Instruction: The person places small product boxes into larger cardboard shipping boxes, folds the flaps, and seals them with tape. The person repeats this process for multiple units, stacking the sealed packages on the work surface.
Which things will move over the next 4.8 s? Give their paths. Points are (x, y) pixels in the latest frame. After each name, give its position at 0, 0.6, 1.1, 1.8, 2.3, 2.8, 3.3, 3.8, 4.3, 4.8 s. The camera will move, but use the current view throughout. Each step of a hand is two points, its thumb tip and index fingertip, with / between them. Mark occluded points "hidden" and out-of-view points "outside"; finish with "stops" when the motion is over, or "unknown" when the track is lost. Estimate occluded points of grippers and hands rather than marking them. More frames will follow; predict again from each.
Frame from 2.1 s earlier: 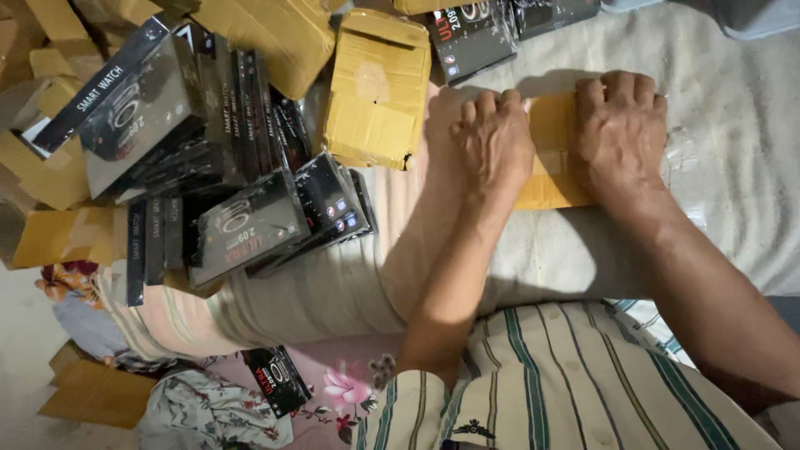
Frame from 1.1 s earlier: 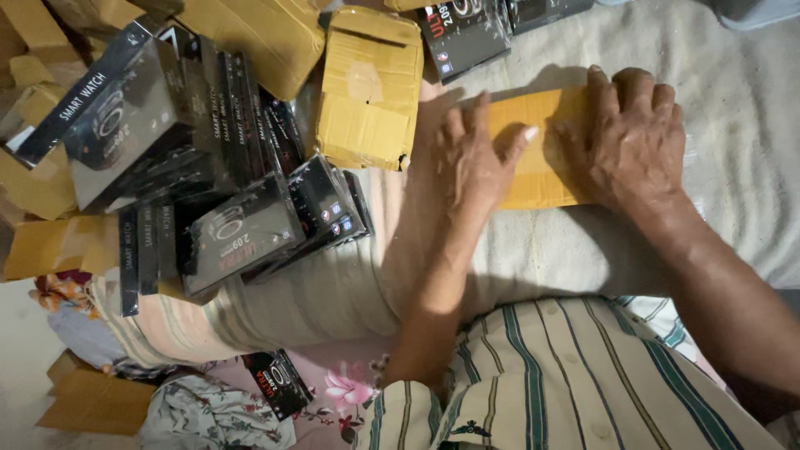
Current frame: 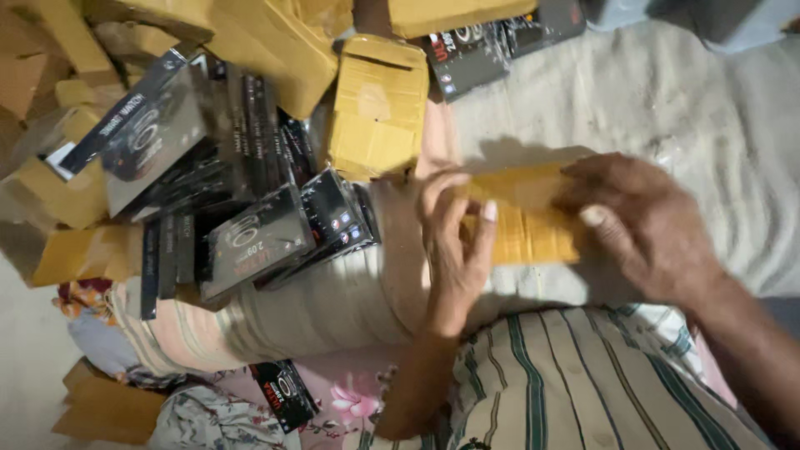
taped yellow cardboard box: (544, 215) (555, 130) (557, 130) (578, 174) (575, 175) (568, 162) (564, 153) (560, 153) (559, 160) (569, 158)
left hand: (496, 206)/(481, 188) (530, 101)/(501, 77) (531, 100)/(491, 78) (536, 194)/(521, 180) (513, 185)/(509, 173) (567, 210)/(535, 132) (547, 217)/(542, 100) (545, 221)/(529, 107) (545, 223)/(524, 111) (541, 147)/(519, 109)
right hand: (577, 219)/(567, 189) (557, 99)/(593, 70) (569, 99)/(607, 85) (646, 147)/(644, 133) (659, 155)/(653, 163) (562, 225)/(576, 152) (585, 217)/(562, 107) (565, 229)/(547, 103) (561, 238)/(542, 112) (539, 160)/(558, 104)

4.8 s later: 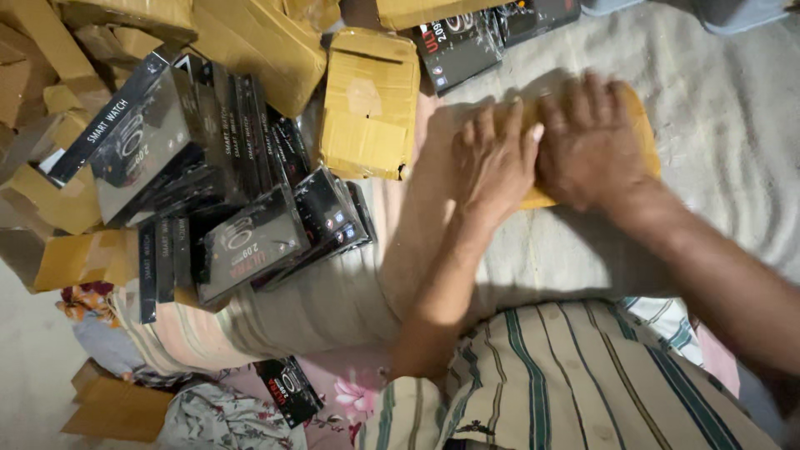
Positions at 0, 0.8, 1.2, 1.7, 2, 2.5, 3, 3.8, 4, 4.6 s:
taped yellow cardboard box: (565, 148) (570, 150) (570, 166) (387, 248) (346, 432) hidden hidden hidden hidden hidden
yellow cardboard box with flaps: (444, 10) (444, 10) (444, 10) (444, 10) (444, 10) outside (548, 146) (554, 172) (548, 138) (549, 166)
left hand: (536, 137)/(513, 99) (498, 141)/(484, 104) (496, 154)/(473, 119) (761, 323)/outside (673, 210)/(681, 154) (494, 18)/outside (521, 193)/(556, 165) (516, 142)/(482, 106) (508, 159)/(473, 141) (552, 229)/(531, 210)
right hand: (534, 151)/(553, 92) (579, 127)/(608, 70) (628, 157)/(670, 100) (497, 253)/(498, 215) (473, 285)/(460, 257) (566, 212)/(565, 182) (680, 177)/(680, 153) (587, 253)/(601, 234) (628, 180)/(664, 138) (585, 146)/(621, 76)

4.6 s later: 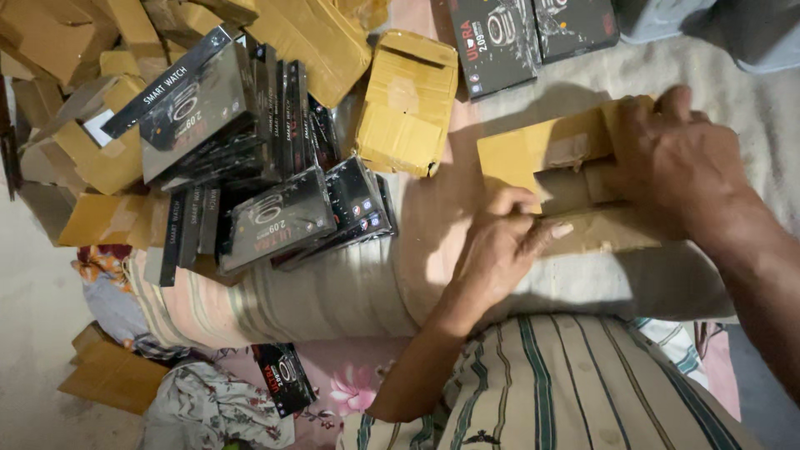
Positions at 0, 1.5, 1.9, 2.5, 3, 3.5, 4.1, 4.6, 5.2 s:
yellow cardboard box with flaps: (578, 179) (576, 179) (569, 168) (554, 172) (541, 172) (553, 171) (557, 171) (548, 175) (555, 170)
black smart watch box: (494, 35) (494, 35) (494, 35) (494, 35) (496, 16) (589, 33) (549, 147) (544, 166) (558, 163)
left hand: (572, 242)/(552, 222) (521, 209)/(515, 213) (524, 204)/(540, 128) (569, 212)/(550, 141) (581, 215)/(547, 154) (578, 208)/(548, 150) (542, 232)/(510, 240) (518, 217)/(491, 192) (522, 200)/(527, 183)
right hand: (610, 167)/(651, 105) (695, 163)/(702, 100) (680, 172)/(686, 96) (563, 45)/(585, 2) (485, 72)/outside (648, 81)/(615, 13) (585, 205)/(546, 88) (591, 219)/(537, 127) (638, 161)/(669, 90)

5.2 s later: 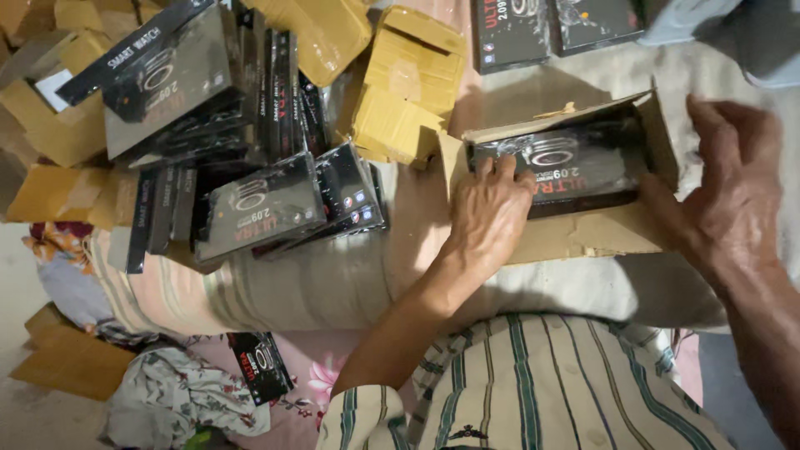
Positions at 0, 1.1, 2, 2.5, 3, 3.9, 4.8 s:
black smart watch box: (562, 166) (564, 165) (543, 164) (543, 164) (543, 164) hidden hidden
left hand: (519, 201)/(526, 183) (562, 178)/(553, 103) (556, 217)/(490, 123) (538, 211)/(507, 132) (526, 190)/(506, 149) (555, 214)/(529, 165) (676, 54)/(673, 23)
right hand: (646, 172)/(689, 101) (653, 188)/(647, 160) (641, 255)/(622, 192) (615, 203)/(622, 169) (607, 200)/(617, 172) (601, 155)/(615, 125) outside

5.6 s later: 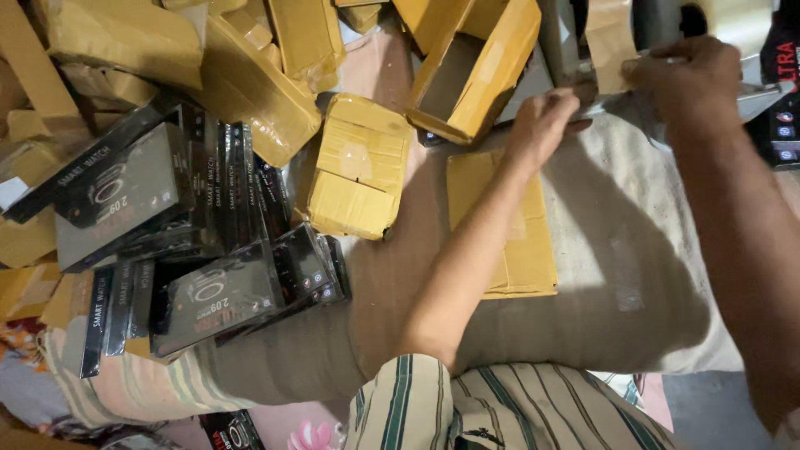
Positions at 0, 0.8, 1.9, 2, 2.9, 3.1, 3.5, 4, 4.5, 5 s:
yellow cardboard box with flaps: (501, 225) (501, 225) (500, 218) (500, 217) (511, 213) (511, 215) (504, 217) (506, 219) (514, 245) (518, 245)
piece of brown tape: (612, 60) (605, 75) (518, 215) (506, 213) (502, 228) (511, 243) stops
left hand: (578, 94)/(587, 98) (595, 94)/(584, 106) (528, 294)/(502, 260) (530, 295)/(503, 260) (514, 256)/(491, 219) (518, 260)/(490, 221) (422, 260)/(423, 218) (464, 193)/(446, 160) (455, 285)/(431, 281) (449, 302)/(435, 290)
right hand: (628, 70)/(651, 56) (612, 97)/(621, 91) (545, 208)/(538, 165) (527, 206)/(528, 163) (512, 217)/(542, 181) (537, 220)/(582, 184) (467, 276)/(488, 199) (485, 340)/(493, 269) (554, 198)/(579, 145) (410, 247)/(419, 187)

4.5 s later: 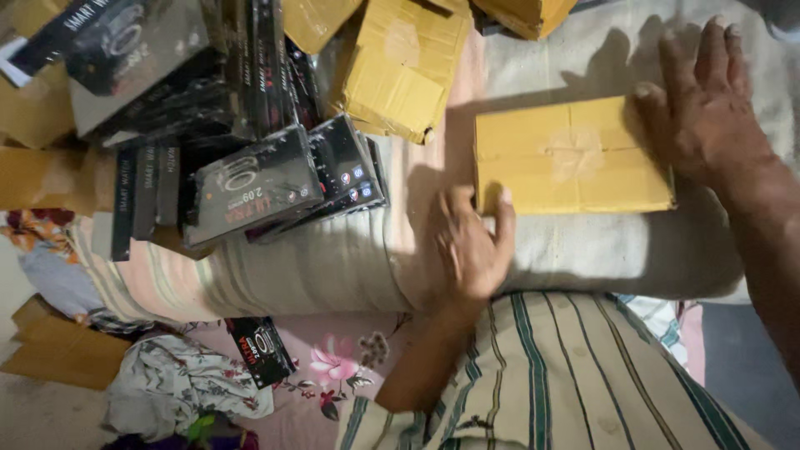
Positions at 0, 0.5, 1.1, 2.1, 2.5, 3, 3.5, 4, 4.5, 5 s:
yellow cardboard box with flaps: (574, 156) (574, 160) (576, 161) (575, 155) (578, 158) (581, 155) (577, 144) (572, 145) (597, 125) (586, 128)
left hand: (503, 196)/(474, 192) (493, 216)/(477, 205) (482, 222)/(472, 212) (522, 101)/(504, 109) (535, 103)/(522, 103) (543, 221)/(538, 153) (535, 207)/(550, 148) (501, 153)/(464, 122) (443, 131)/(455, 92) (584, 96)/(565, 66)
right hand: (633, 99)/(675, 33) (455, 153)/(471, 83) (431, 166)/(439, 101) (608, 109)/(634, 109) (582, 122)/(606, 104) (551, 213)/(567, 136) (565, 204)/(573, 139) (635, 168)/(687, 112) (769, 105)/(762, 52) (550, 124)/(555, 81)

